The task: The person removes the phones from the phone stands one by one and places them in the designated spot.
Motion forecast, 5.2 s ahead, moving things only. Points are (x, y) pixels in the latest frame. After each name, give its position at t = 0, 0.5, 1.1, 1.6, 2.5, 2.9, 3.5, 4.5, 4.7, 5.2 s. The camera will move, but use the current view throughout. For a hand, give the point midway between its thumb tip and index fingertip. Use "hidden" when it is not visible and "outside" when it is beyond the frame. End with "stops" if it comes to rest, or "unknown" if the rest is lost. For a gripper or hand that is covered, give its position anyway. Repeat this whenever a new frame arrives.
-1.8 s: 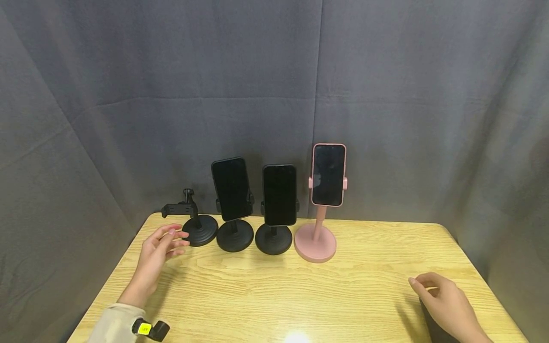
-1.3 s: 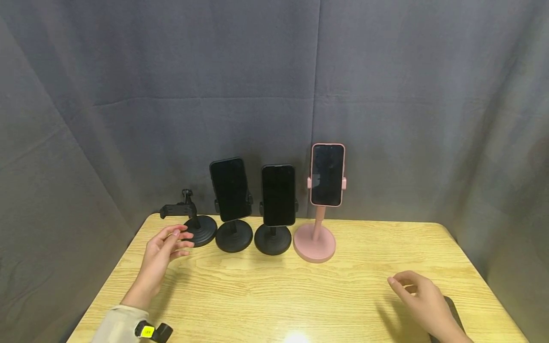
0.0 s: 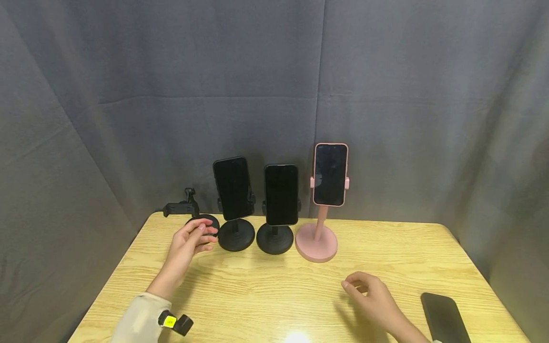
left hand: (214, 220) (218, 217) (221, 215) (221, 213) (222, 208) (222, 205) (223, 203) (230, 197) stops
right hand: (340, 277) (322, 272) (301, 262) (289, 252) (263, 233) (253, 220) (253, 207) (247, 201) stops

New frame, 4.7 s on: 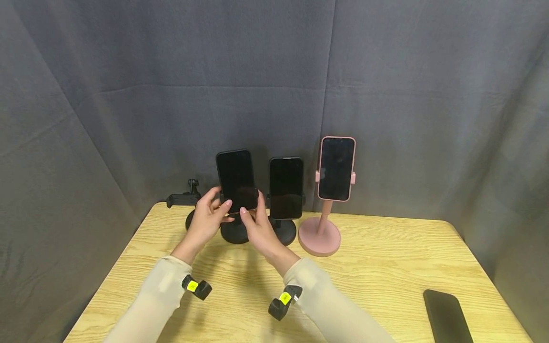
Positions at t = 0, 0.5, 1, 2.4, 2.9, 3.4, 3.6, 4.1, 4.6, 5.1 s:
black smartphone: (237, 181) (235, 181) (236, 183) (235, 192) (243, 195) (256, 200) (262, 204) (278, 215) (288, 226) (292, 232)
black phone stand with round base: (237, 220) (236, 221) (237, 222) (236, 234) (246, 240) (258, 248) (263, 251) (276, 260) (284, 268) (287, 273)
left hand: (233, 192) (233, 193) (233, 195) (232, 206) (239, 211) (251, 217) (256, 220) (270, 227) (279, 236) (284, 243)
right hand: (249, 195) (249, 197) (249, 197) (251, 203) (259, 208) (272, 214) (277, 217) (291, 227) (299, 237) (303, 242)

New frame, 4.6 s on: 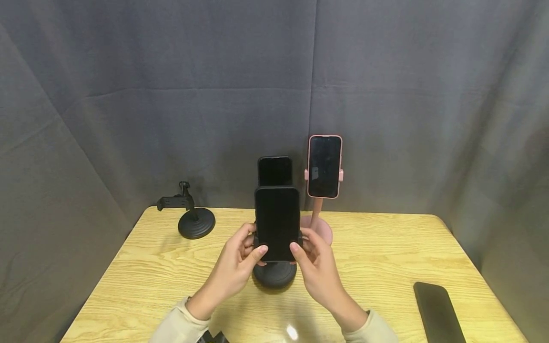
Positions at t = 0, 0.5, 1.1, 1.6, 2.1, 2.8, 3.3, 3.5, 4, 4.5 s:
black smartphone: (278, 224) (282, 230) stops
right hand: (289, 234) (294, 239) (294, 242) (293, 244) (297, 223) (284, 212) stops

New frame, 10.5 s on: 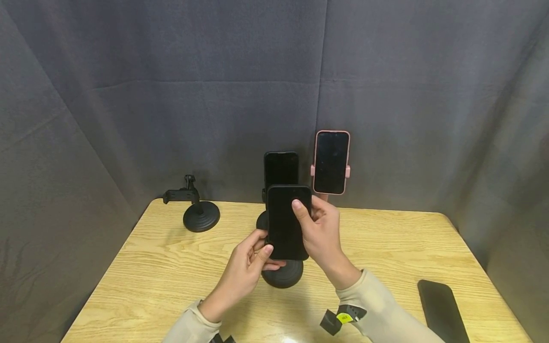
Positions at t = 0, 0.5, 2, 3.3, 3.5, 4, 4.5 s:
black smartphone: (289, 222) (290, 221) (290, 216) (290, 212) (290, 211) (292, 208) (295, 209)
right hand: (291, 199) (291, 197) (293, 192) (293, 189) (293, 188) (294, 185) (300, 183)

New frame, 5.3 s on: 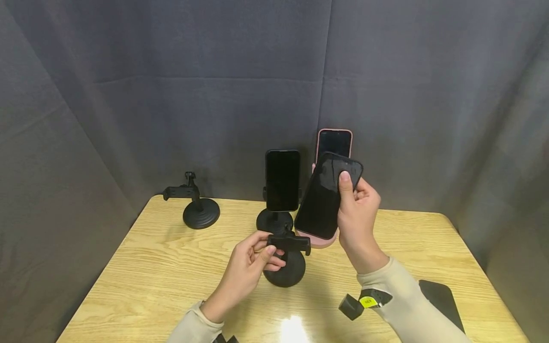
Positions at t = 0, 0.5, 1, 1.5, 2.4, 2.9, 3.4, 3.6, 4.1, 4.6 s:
black smartphone: (328, 195) (340, 204) (347, 217) (350, 235) (348, 244) (353, 248) (358, 254) (361, 256) (369, 265) (375, 273)
black phone stand with round base: (287, 255) (287, 256) (287, 255) (288, 256) (281, 254) (271, 242) (260, 237) (256, 234) (250, 228) (244, 219)
left hand: (279, 238) (280, 236) (279, 234) (281, 232) (270, 226) (256, 218) (245, 210) (242, 207) (237, 200) (231, 192)
right hand: (336, 172) (348, 180) (354, 195) (356, 212) (354, 220) (358, 224) (362, 228) (364, 230) (370, 237) (374, 244)

